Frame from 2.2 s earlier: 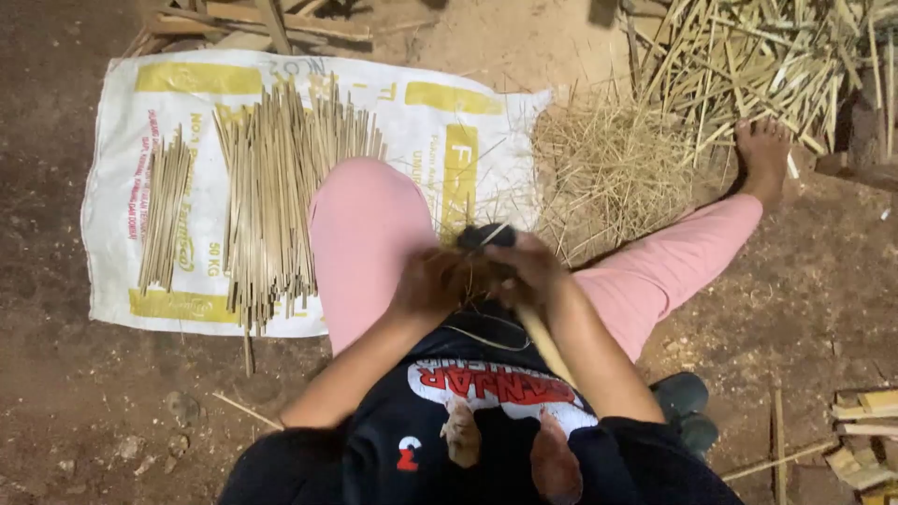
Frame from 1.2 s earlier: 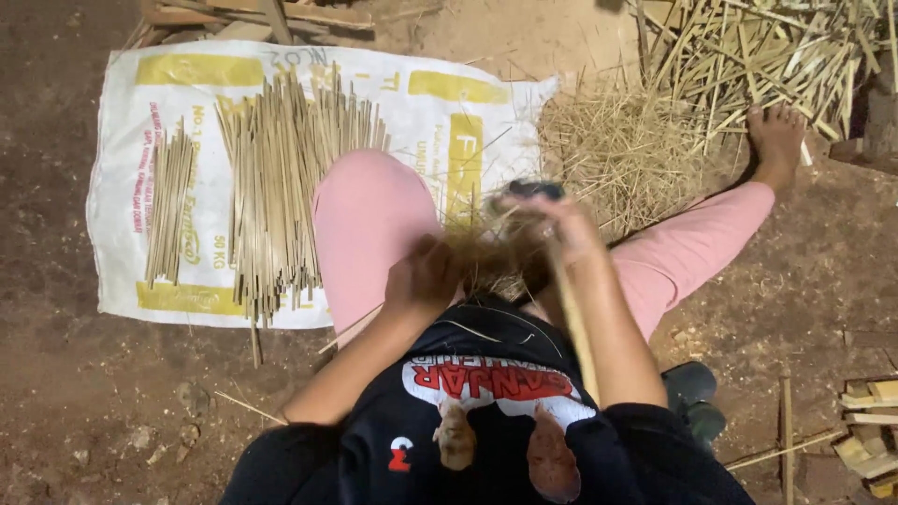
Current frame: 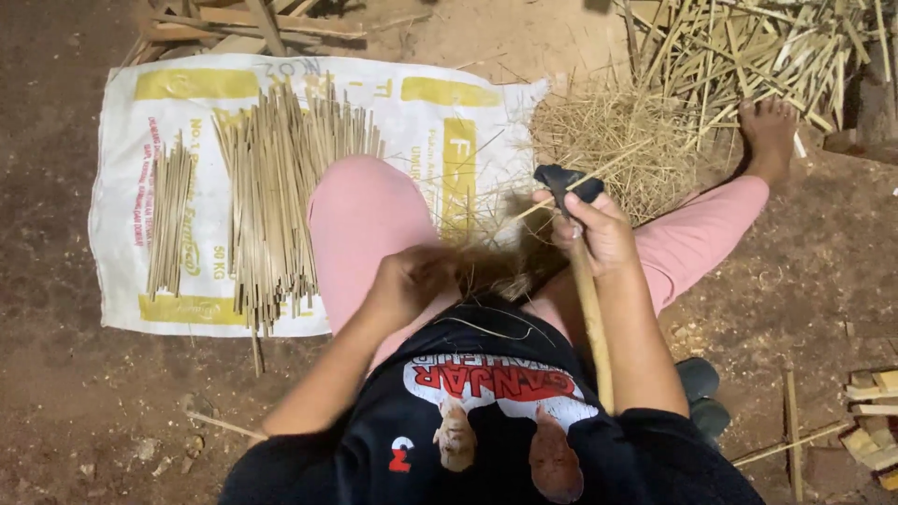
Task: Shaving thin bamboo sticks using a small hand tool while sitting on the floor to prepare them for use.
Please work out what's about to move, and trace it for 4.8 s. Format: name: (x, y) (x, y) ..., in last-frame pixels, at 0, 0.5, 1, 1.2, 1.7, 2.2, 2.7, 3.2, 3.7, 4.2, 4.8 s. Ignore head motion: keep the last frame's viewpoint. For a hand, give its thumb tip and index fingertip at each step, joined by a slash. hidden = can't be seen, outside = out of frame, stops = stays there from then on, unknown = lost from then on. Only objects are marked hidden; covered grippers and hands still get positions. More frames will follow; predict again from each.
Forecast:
wooden-handled shaving knife: (584, 278) (575, 290) (543, 308) (608, 279) (574, 296) (573, 298) (535, 306) (598, 276) (558, 312) (604, 276) (536, 241)
thin bamboo stick: (540, 205) (520, 216) (480, 237) (503, 234) (495, 233) (510, 220) (474, 241) (489, 239) (481, 250) (480, 244) (402, 230)
left hand: (456, 272)/(457, 262) (442, 279)/(441, 282) (453, 263)/(455, 266) (438, 277)/(430, 291) (445, 270)/(442, 272) (454, 270)/(459, 267) (467, 258)/(465, 257) (423, 288)/(430, 283) (438, 283)/(443, 288) (423, 288)/(426, 290) (350, 306)/(356, 294)
right hand: (570, 193)/(569, 188) (537, 209)/(562, 223) (493, 229)/(492, 227) (585, 184)/(589, 190) (530, 209)/(535, 210) (519, 219)/(528, 241) (484, 236)/(482, 231) (584, 193)/(582, 186) (527, 205)/(537, 207) (593, 183)/(592, 180) (500, 152)/(486, 142)

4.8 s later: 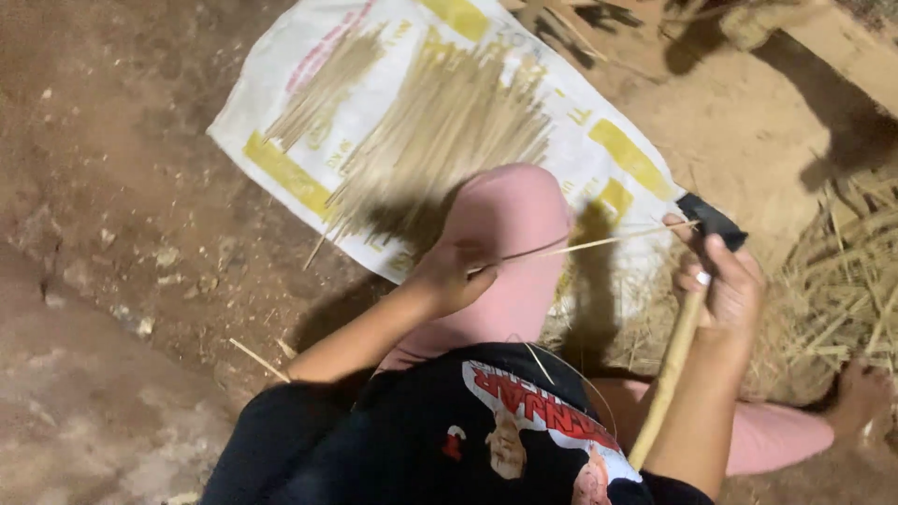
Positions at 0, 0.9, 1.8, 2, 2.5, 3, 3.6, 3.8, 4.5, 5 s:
wooden-handled shaving knife: (681, 334) (479, 189) (538, 248) (583, 278) (629, 356) (629, 397) (653, 431) (594, 408) (648, 439) (747, 457)
thin bamboo stick: (582, 245) (307, 116) hidden hidden hidden hidden hidden hidden hidden hidden
thin bamboo stick: hidden hidden hidden hidden (418, 140) (444, 129) (659, 312) (669, 320) (660, 308) (637, 312)
left hand: (491, 273)/(497, 266) (282, 162)/(285, 161) (328, 143)/(305, 120) (390, 175)/(378, 156) (407, 179)/(399, 172) (427, 161)/(428, 164) (566, 311)/(576, 306) (580, 320)/(583, 315) (555, 327)/(556, 323) (537, 326)/(545, 323)
right hand: (715, 242)/(697, 222) (430, 123)/(429, 119) (521, 191)/(514, 185) (576, 218)/(576, 201) (640, 288)/(643, 286) (657, 331)/(660, 327) (693, 343)/(692, 339) (609, 324)/(605, 323) (682, 334)/(693, 347) (831, 347)/(835, 353)

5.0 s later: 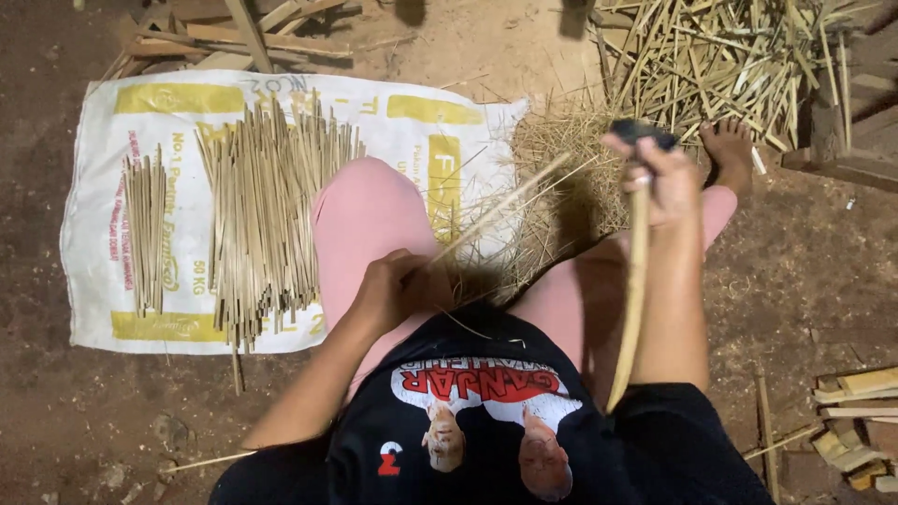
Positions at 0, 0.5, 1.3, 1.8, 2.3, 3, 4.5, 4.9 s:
wooden-handled shaving knife: (637, 260) (581, 279) (623, 259) (590, 275) (568, 317) (819, 430) (543, 221) (495, 305)
thin bamboo stick: (491, 213) (502, 217) (499, 216) (504, 224) (524, 231) (461, 240) (451, 188) (454, 214)
left hand: (429, 277)/(435, 270) (446, 273)/(437, 284) (442, 271)/(434, 295) (441, 279)/(448, 293) (456, 282)/(464, 274) (438, 252)/(454, 241) (400, 262)/(416, 261) (420, 265)/(434, 259)
right hand: (627, 142)/(633, 144) (544, 194)/(540, 185) (618, 143)/(618, 139) (555, 185)/(560, 181) (531, 225)/(543, 234) (874, 324)/(798, 287) (517, 131)/(518, 131) (464, 246)/(472, 245)

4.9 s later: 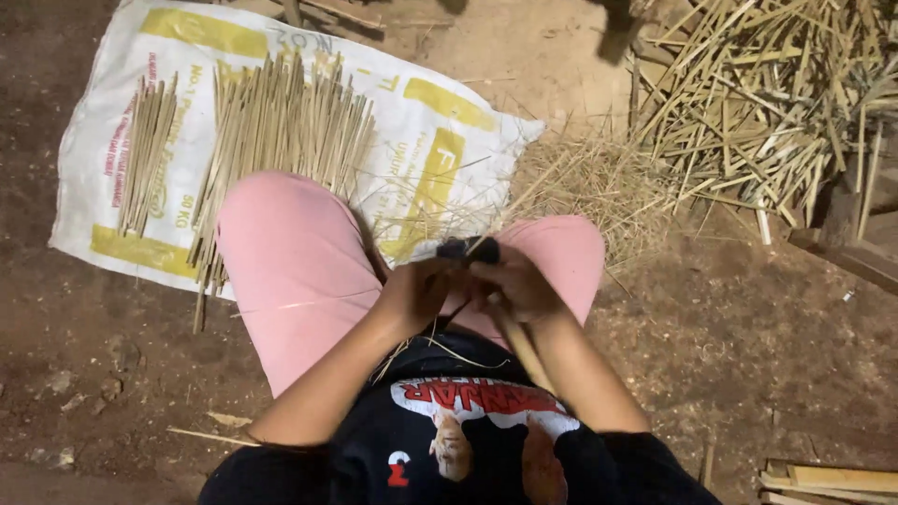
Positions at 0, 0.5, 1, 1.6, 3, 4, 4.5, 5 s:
wooden-handled shaving knife: (511, 328) (610, 295) (627, 275) (575, 283) (573, 292) (569, 295) (531, 320) (526, 320)
thin bamboo stick: (491, 231) (509, 236) (507, 229) (498, 219) (484, 204) (512, 218) (506, 220) (503, 217)
left hand: (446, 277)/(460, 272) (444, 290)/(444, 299) (443, 291)/(448, 284) (439, 275)/(431, 277) (441, 210)/(442, 201) (455, 271)/(441, 265) (460, 259)/(440, 273) (455, 256)/(438, 278)
right hand: (491, 261)/(499, 262) (599, 196)/(599, 206) (616, 171)/(627, 179) (533, 196)/(531, 172) (577, 202)/(569, 192) (549, 205)/(552, 201) (506, 229)/(510, 231) (496, 238)/(492, 230)

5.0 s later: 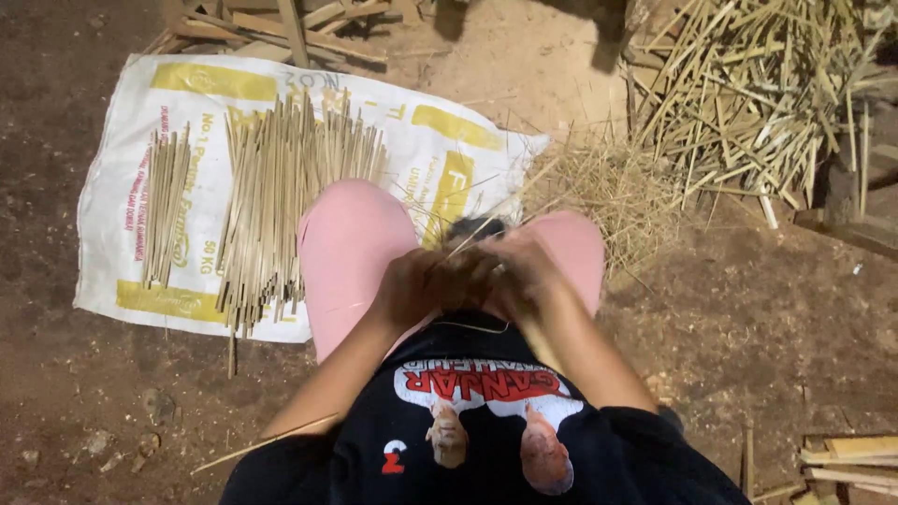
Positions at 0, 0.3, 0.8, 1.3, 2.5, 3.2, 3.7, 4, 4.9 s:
wooden-handled shaving knife: (522, 317) (597, 267) (596, 277) (578, 287) (590, 278) (505, 322) (516, 323) (541, 312) (548, 291)
thin bamboo stick: (491, 219) (492, 228) (494, 234) (494, 237) (487, 234) (467, 246) (465, 250) (477, 244) (470, 239)
left hand: (448, 260)/(434, 282) (435, 273)/(428, 293) (438, 282)/(434, 299) (439, 285)/(435, 304) (430, 290)/(446, 292) (446, 274)/(447, 282) (460, 270)/(452, 276) (456, 274)/(445, 275) (452, 265)/(437, 273)
right hand: (487, 241)/(483, 234) (581, 173)/(582, 168) (577, 177)/(577, 176) (549, 198)/(568, 202) (565, 184)/(574, 184) (465, 254)/(462, 249) (471, 246)/(462, 244) (502, 232)/(509, 242) (526, 206)/(542, 218)

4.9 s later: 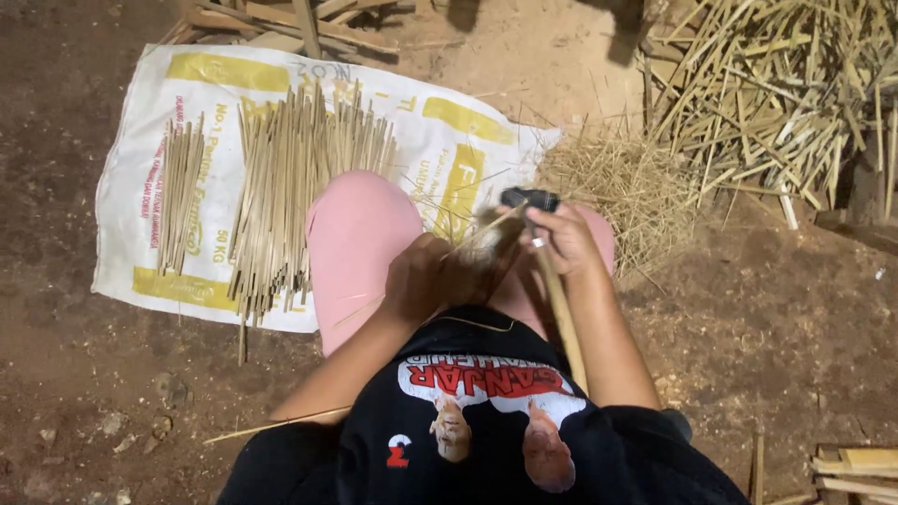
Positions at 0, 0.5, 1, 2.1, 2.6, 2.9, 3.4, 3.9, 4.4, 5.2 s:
wooden-handled shaving knife: (554, 288) (552, 288) (549, 299) (585, 288) (593, 288) (557, 296) (567, 292) (593, 270) (525, 229) (325, 204)
thin bamboo stick: (477, 234) (470, 236) (460, 222) (508, 223) (499, 236) (495, 223) (487, 233) (463, 243) (260, 254) hidden
left hand: (459, 260)/(444, 267) (441, 253)/(431, 262) (464, 232)/(469, 234) (442, 275)/(445, 273) (426, 283)/(434, 280) (439, 264)/(441, 264) (405, 284)/(411, 282) (378, 298)/(375, 305) (259, 305)/(261, 298) (206, 316)/(208, 312)
right hand: (534, 202)/(550, 214) (521, 203)/(534, 209) (566, 190)/(511, 203) (568, 202)/(578, 209) (567, 197)/(572, 198) (520, 202)/(531, 214) (537, 215)/(539, 210) (584, 184)/(586, 186) (479, 150)/(478, 150) (247, 166)/(252, 163)

